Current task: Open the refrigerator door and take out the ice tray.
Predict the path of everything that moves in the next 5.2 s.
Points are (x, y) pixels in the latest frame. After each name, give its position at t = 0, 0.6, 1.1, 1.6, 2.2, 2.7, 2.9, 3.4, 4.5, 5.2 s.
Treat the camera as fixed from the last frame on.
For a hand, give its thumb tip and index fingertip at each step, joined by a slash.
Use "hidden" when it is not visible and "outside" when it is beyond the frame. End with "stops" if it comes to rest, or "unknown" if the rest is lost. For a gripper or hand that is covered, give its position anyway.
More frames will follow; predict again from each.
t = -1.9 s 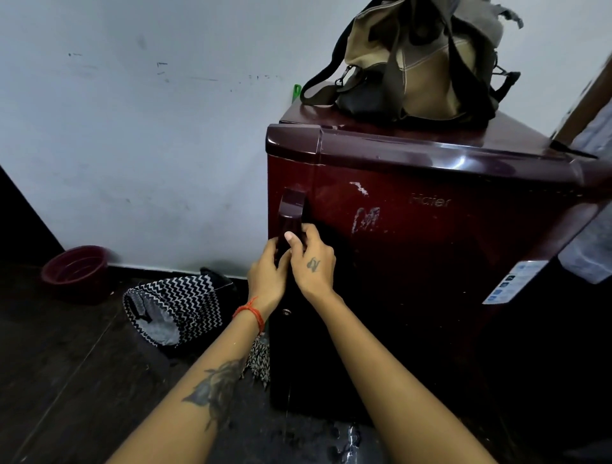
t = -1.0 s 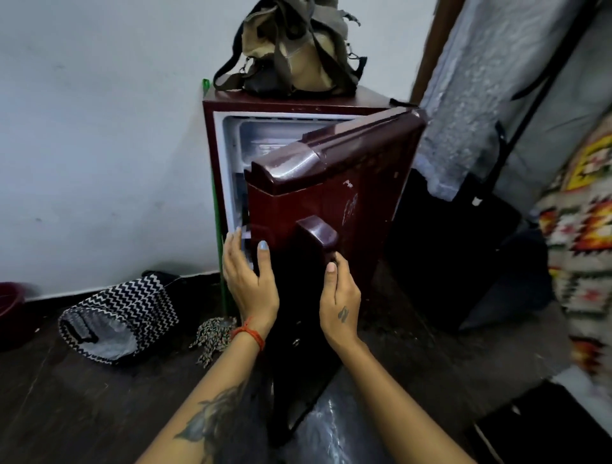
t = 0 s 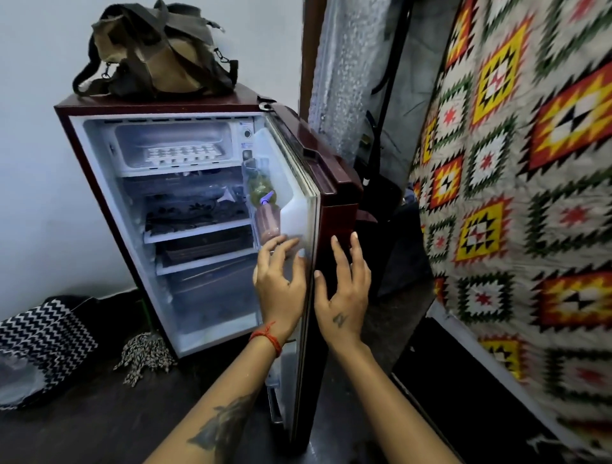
maroon refrigerator door: (311, 258) (332, 252) (343, 243) (343, 242) (346, 231) stops
white ice cube tray: (184, 154) (184, 154) (184, 154) (184, 154) (184, 154) (184, 154) (184, 154) (184, 154) (182, 160) (198, 181)
left hand: (299, 249)/(299, 237) (352, 221)/(340, 206) (392, 216)/(366, 195) (404, 210)/(381, 189) (330, 222)/(312, 215) (241, 214)/(222, 208) (209, 204)/(188, 200) (183, 184)/(158, 181) (152, 156)/(152, 157) (155, 184)/(153, 180)
right hand: (320, 268)/(335, 237) (381, 236)/(423, 216) (415, 218)/(454, 202) (424, 212)/(456, 200) (349, 235)/(356, 230) (265, 215)/(277, 210) (233, 205)/(248, 199) (203, 182)/(220, 177) (209, 149)/(218, 151) (218, 178)/(230, 174)

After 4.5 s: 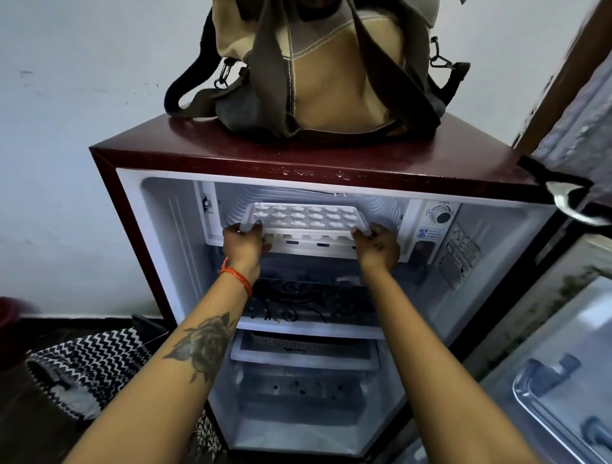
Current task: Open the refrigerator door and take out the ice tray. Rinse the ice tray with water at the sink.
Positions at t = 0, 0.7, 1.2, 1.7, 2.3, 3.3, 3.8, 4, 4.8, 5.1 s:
white ice cube tray: (304, 219) (310, 296) outside hidden hidden hidden hidden hidden hidden hidden
left hand: (259, 223)/(258, 225) (238, 309)/(241, 288) outside/(283, 440) outside unknown
right hand: (355, 225)/(368, 225) (368, 344)/(394, 324) outside unknown

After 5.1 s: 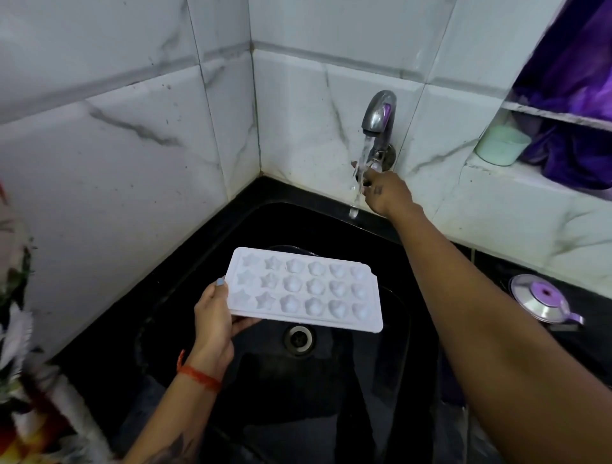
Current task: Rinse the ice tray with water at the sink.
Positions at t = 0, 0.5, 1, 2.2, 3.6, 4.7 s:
white ice cube tray: (303, 289) (305, 289) (330, 285) (381, 240) (314, 259) (370, 273)
left hand: (225, 276)/(239, 275) (230, 280)/(240, 277) (260, 282)/(272, 279) (316, 265)/(320, 257) (254, 261)/(258, 267) (305, 256)/(312, 253)
right hand: (364, 186)/(358, 164) (364, 283)/(363, 274) (392, 275)/(399, 265) (429, 249)/(451, 235) (357, 244)/(369, 240) (433, 268)/(432, 292)

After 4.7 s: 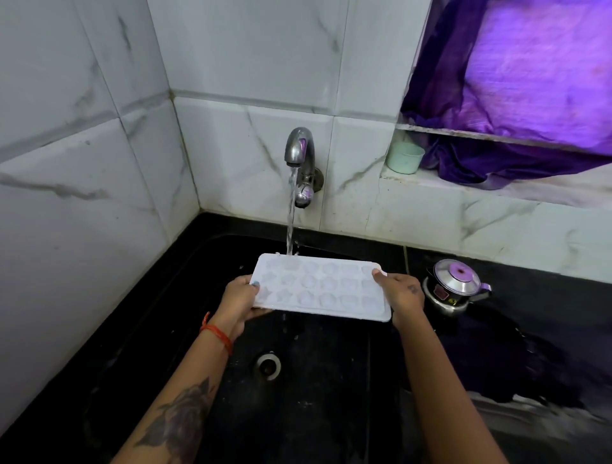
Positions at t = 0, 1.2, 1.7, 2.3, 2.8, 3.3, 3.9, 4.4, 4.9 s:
white ice cube tray: (320, 286) (288, 275) (260, 274) (247, 267) (252, 277) (252, 278) (255, 276) (272, 300) (318, 336)
left hand: (257, 283)/(263, 279) (230, 272)/(231, 263) (199, 274)/(202, 265) (184, 273)/(186, 264) (190, 278)/(193, 271) (190, 280)/(193, 275) (193, 279)/(197, 272) (212, 294)/(215, 291) (261, 334)/(259, 330)
right hand: (372, 269)/(376, 290) (341, 276)/(341, 266) (312, 272)/(316, 262) (302, 246)/(310, 255) (291, 185)/(300, 207) (293, 187)/(296, 195) (303, 249)/(313, 263) (322, 309)/(328, 308) (376, 350)/(379, 339)

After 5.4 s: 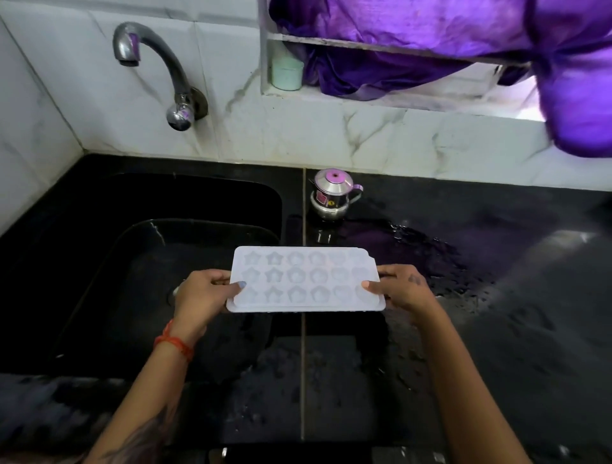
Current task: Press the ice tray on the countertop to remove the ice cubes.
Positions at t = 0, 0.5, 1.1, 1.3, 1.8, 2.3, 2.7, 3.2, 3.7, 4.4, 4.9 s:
white ice cube tray: (305, 279) (365, 302) (374, 305) stops
left hand: (244, 285)/(243, 278) (309, 303)/(305, 297) (298, 306)/(295, 290) (316, 312)/(301, 288) (312, 310)/(292, 289) stops
right hand: (361, 285)/(364, 274) (421, 313)/(418, 300) (435, 290)/(438, 287) (432, 290)/(430, 284) (412, 293)/(410, 283) (415, 291)/(414, 290) (414, 292)/(410, 283) (416, 291)/(414, 290) (416, 293)/(411, 281) (412, 283)/(406, 283) (391, 288)/(394, 283)

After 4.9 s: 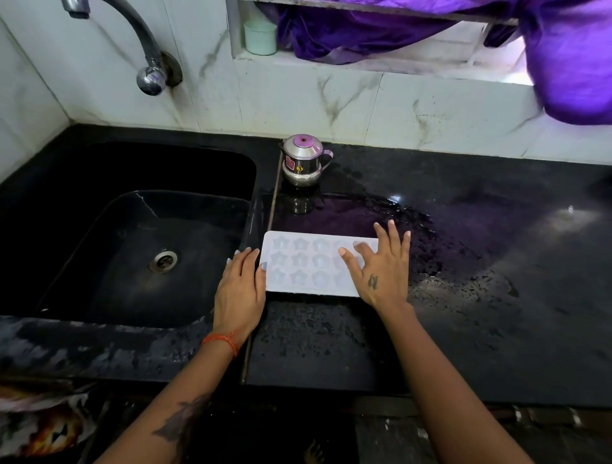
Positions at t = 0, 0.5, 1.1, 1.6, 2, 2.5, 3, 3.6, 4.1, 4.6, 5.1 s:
right hand: (345, 248)/(357, 247) (345, 247)/(357, 246) (347, 248)/(357, 249) (346, 249)/(355, 245) (346, 249)/(359, 252) (325, 250)/(337, 248) (329, 250)/(342, 251) (327, 251)/(335, 249) (326, 250)/(337, 245) (304, 248)/(314, 246) (305, 248)/(318, 245)

